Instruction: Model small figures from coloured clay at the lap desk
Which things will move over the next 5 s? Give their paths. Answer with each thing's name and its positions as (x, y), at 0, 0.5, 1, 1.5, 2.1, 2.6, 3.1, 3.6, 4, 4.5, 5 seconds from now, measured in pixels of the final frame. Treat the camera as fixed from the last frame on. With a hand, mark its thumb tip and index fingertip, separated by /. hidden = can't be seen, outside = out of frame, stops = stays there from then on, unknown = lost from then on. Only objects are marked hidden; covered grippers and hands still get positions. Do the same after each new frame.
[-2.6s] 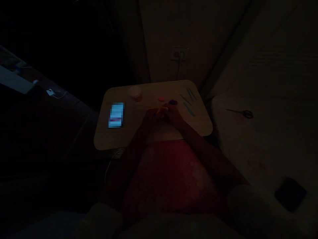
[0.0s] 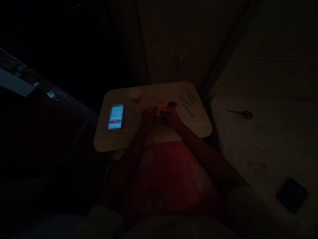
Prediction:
right hand: (160, 110)/(162, 117) (165, 106)/(165, 114) (157, 112)/(158, 116) (160, 110)/(165, 120) (160, 107)/(161, 113) (159, 109)/(163, 115) stops

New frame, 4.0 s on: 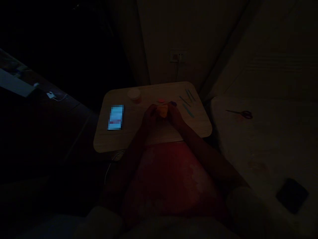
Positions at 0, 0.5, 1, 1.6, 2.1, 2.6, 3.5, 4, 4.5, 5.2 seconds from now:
left hand: (161, 108)/(159, 111) (159, 108)/(158, 108) (161, 109)/(159, 115) (162, 110)/(161, 116) (157, 107)/(160, 117) (167, 114)/(163, 114) (158, 106)/(158, 115) (160, 107)/(161, 116) (166, 112)/(165, 121) (167, 115)/(165, 121)

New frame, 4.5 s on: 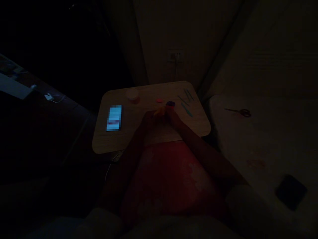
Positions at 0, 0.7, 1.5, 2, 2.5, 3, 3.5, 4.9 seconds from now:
left hand: (164, 112)/(163, 121) (165, 115)/(164, 121) (160, 112)/(161, 117) (165, 115)/(159, 116) (163, 114)/(157, 116) (162, 110)/(158, 116) (162, 110)/(163, 115) (157, 108)/(158, 116)

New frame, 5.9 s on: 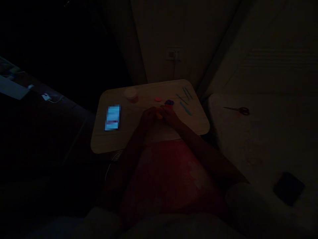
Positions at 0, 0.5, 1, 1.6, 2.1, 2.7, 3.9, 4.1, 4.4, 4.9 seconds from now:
right hand: (158, 109)/(160, 114) (156, 110)/(157, 114) (156, 112)/(158, 117) (156, 111)/(157, 112) (156, 113)/(157, 112) (155, 115)/(157, 112) (158, 112)/(158, 108) (161, 108)/(159, 108) (161, 106)/(162, 111) (155, 117)/(159, 112)

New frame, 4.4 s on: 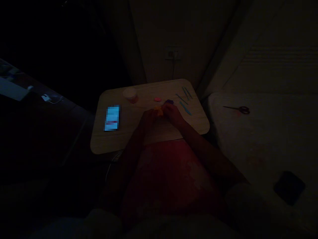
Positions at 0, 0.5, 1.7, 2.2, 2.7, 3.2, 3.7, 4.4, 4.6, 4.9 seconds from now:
left hand: (159, 109)/(159, 115) (161, 110)/(159, 116) (159, 109)/(157, 117) (156, 107)/(158, 115) (158, 111)/(161, 115) (154, 109)/(154, 109) (154, 109)/(155, 111) (159, 112)/(159, 114) stops
right hand: (160, 106)/(161, 111) (154, 117)/(158, 111) (158, 109)/(164, 112) (157, 111)/(159, 112) (157, 112)/(160, 114) (155, 117)/(158, 114) (157, 115)/(159, 113) (156, 116)/(160, 112) stops

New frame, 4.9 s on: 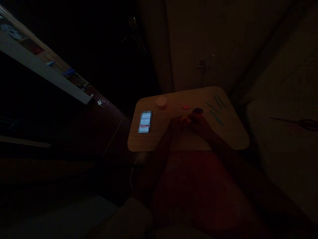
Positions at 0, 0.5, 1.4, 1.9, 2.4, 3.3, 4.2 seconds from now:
left hand: (188, 118)/(188, 121) (191, 121)/(187, 114) (195, 128)/(189, 119) (195, 129)/(188, 123) (190, 119)/(186, 126) (186, 116)/(186, 126) (189, 119)/(187, 125)
right hand: (184, 123)/(187, 120) (191, 115)/(191, 117) (190, 115)/(190, 120) (188, 116)/(190, 126) (187, 117)/(188, 127) (184, 123)/(187, 125) (187, 119)/(191, 123)

